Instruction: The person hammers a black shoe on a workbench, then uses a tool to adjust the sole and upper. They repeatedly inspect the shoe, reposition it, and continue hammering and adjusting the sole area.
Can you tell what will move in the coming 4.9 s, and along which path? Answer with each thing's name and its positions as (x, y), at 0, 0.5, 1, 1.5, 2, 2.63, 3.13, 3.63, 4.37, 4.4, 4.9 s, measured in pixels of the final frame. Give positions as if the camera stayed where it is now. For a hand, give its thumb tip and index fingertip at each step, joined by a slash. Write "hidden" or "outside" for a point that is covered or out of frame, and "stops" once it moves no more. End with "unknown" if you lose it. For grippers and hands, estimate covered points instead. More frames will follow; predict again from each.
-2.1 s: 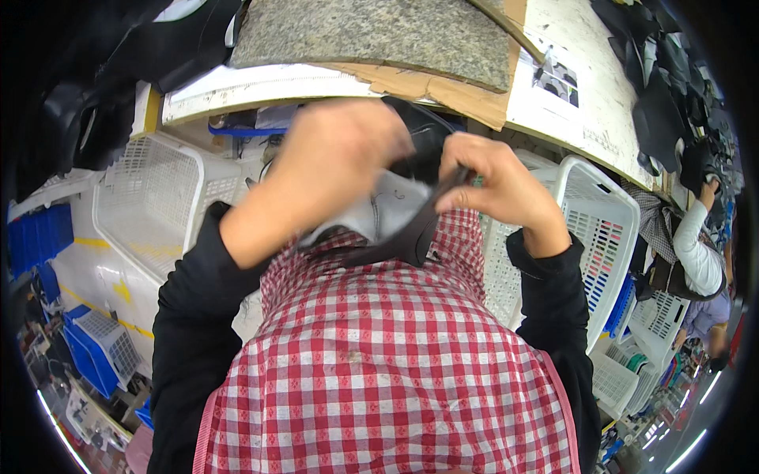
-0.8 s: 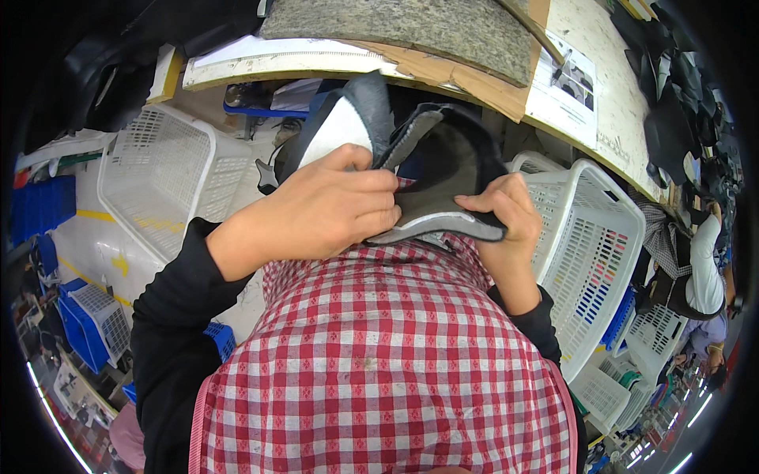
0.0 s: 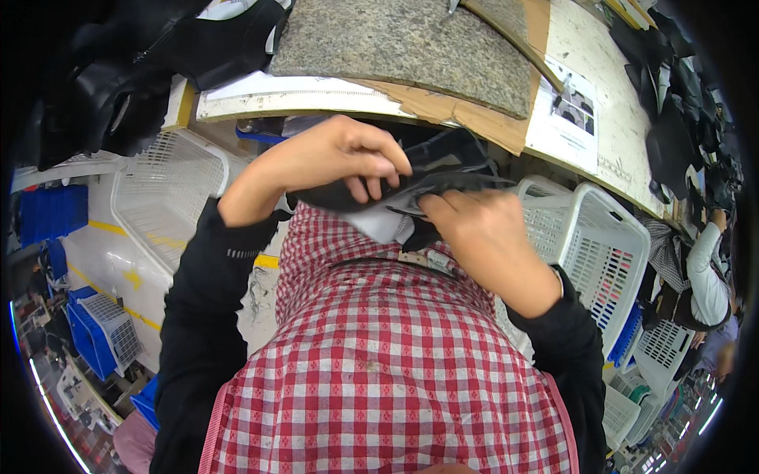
black leather shoe upper: (403, 190) (434, 188) (426, 195) (418, 202) (398, 207) (393, 202) (392, 205) (392, 208) (394, 208) (393, 208) (395, 202)
left hand: (391, 172)/(404, 164) (419, 185)/(408, 184) (407, 186)/(399, 184) (388, 199)/(399, 166) (396, 258)/(412, 247) (379, 194)/(375, 194) (387, 189)/(393, 188) (384, 200)/(392, 192) (388, 200)/(392, 193) (389, 200)/(392, 192) (374, 217)/(382, 202)
right hand: (445, 222)/(439, 212) (417, 235)/(417, 230) (410, 248)/(412, 244) (421, 239)/(423, 235) (425, 200)/(414, 185) (420, 209)/(420, 195) (415, 206)/(425, 184) (414, 204)/(421, 180) (408, 204)/(417, 180) (408, 202)/(418, 179) (429, 207)/(436, 172)

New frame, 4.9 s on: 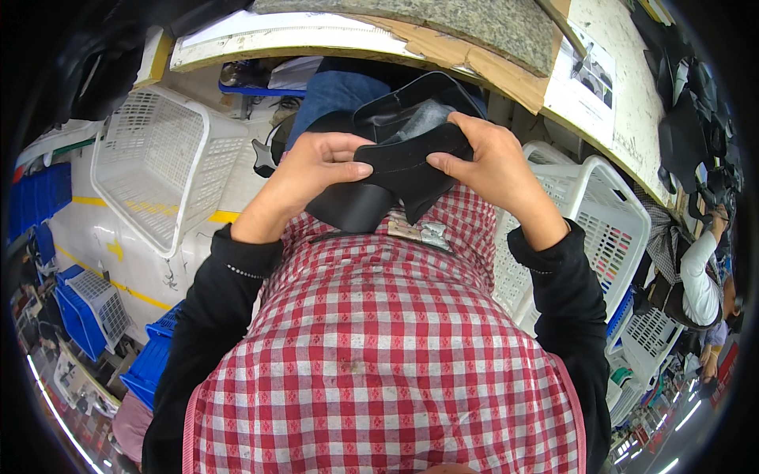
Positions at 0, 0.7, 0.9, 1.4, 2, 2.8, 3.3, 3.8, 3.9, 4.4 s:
black leather shoe upper: (394, 154) (399, 152) (402, 153) (418, 155) stops
left hand: (369, 170)/(378, 154) (403, 174)/(409, 157) (409, 171)/(410, 158) (410, 182)/(406, 172) (425, 135)/(430, 133) (423, 144)/(433, 134) (423, 174)/(412, 164) (418, 157)/(417, 151) (415, 153)/(408, 149) (430, 178)/(430, 161)
right hand: (434, 162)/(443, 124) (433, 162)/(444, 126) (437, 160)/(450, 134) (444, 166)/(470, 150) (449, 156)/(478, 134) (450, 161)/(470, 152) (459, 169)/(477, 163) (463, 153)/(459, 143) (464, 150)/(460, 144) (464, 162)/(459, 152)

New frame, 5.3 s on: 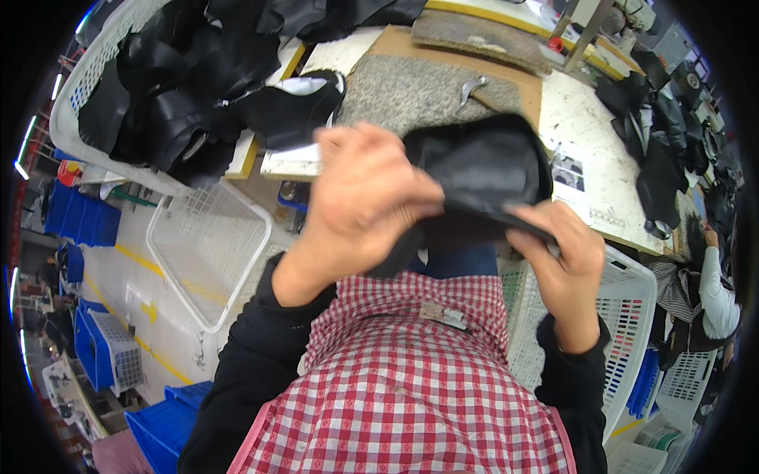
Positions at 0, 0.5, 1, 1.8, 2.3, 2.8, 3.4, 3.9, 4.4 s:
black leather shoe upper: (468, 190) (434, 47) hidden hidden hidden hidden hidden hidden hidden
black leather shoe upper: (294, 110) (294, 110) (283, 80) (473, 147) (465, 138) (450, 133) (438, 125) (449, 129) (455, 167)
left hand: (425, 206)/(424, 189) (280, 129)/(278, 93) (261, 79)/(253, 65) (426, 144)/(434, 115) (404, 157)/(405, 157) (450, 183)/(463, 112) (395, 97)/(393, 110) (441, 152)/(438, 128) (442, 217)/(452, 176)
right hand: (507, 234)/(510, 210) (488, 54)/(473, 49) (380, 113)/(380, 90) (522, 161)/(508, 152) (534, 158)/(527, 141) (506, 177)/(511, 147) (501, 173)/(505, 146) (506, 173)/(511, 150) (517, 197)/(516, 185)

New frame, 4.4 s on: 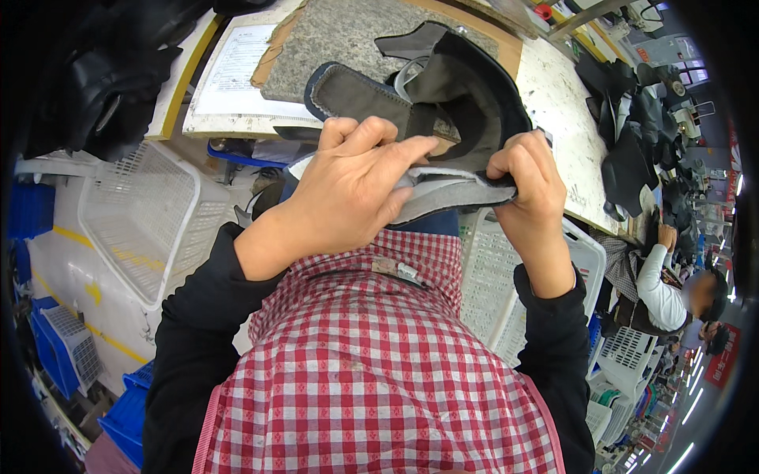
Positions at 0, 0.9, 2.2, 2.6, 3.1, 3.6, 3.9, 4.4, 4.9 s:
black leather shoe upper: (427, 136) (396, 241) (386, 227) (375, 207) (378, 219) (375, 227) (374, 227) (380, 229) (381, 231)
left hand: (403, 195)/(423, 149) (356, 304)/(373, 288) (354, 212)/(357, 203) (350, 263)/(367, 253) (388, 208)/(384, 205) (376, 219)/(385, 212) (375, 216)/(383, 208) (376, 208)/(381, 204) (375, 212)/(379, 213)
right hand: (496, 180)/(503, 172) (438, 286)/(441, 277) (377, 229)/(373, 215) (385, 217)/(385, 202) (398, 230)/(400, 221) (403, 233)/(405, 219) (405, 228)/(413, 214) stops

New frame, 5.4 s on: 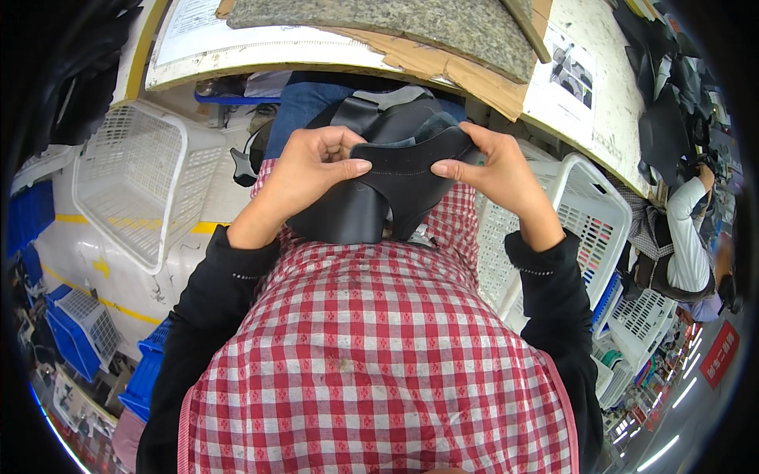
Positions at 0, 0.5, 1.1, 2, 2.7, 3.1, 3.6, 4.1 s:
black leather shoe upper: (382, 168) (385, 173) (388, 175) (392, 173) (380, 176) (384, 173) (397, 174) (404, 173)
left hand: (366, 165)/(367, 157) (399, 185)/(399, 173) (398, 178)/(406, 159) (393, 173)/(403, 161) (439, 139)/(431, 141) (419, 133)/(424, 141) (426, 159)/(418, 149) (414, 182)/(421, 171)
right hand: (432, 167)/(440, 134) (423, 179)/(448, 161) (433, 173)/(454, 162) (431, 168)/(438, 161) (419, 168)/(440, 155) (416, 162)/(437, 155) (435, 165)/(443, 162) (451, 169)/(460, 165)

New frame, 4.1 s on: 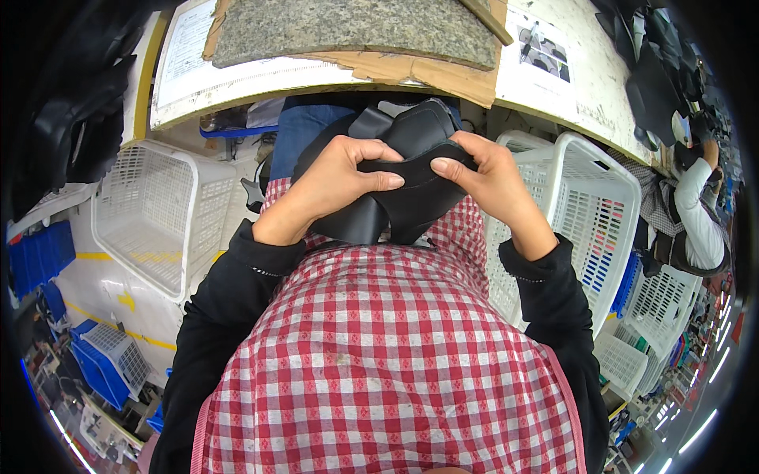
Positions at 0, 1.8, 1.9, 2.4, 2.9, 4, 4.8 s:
black leather shoe upper: (389, 175) (411, 134) (450, 29) outside outside outside (374, 31)
left hand: (400, 182)/(406, 171) (321, 68)/(305, 47) unknown
right hand: (431, 164)/(441, 159) (499, 194)/(531, 156) (520, 134)/(569, 94) (450, 69)/(469, 23) (410, 78)/(408, 72) (544, 2)/outside (414, 89)/(416, 79)

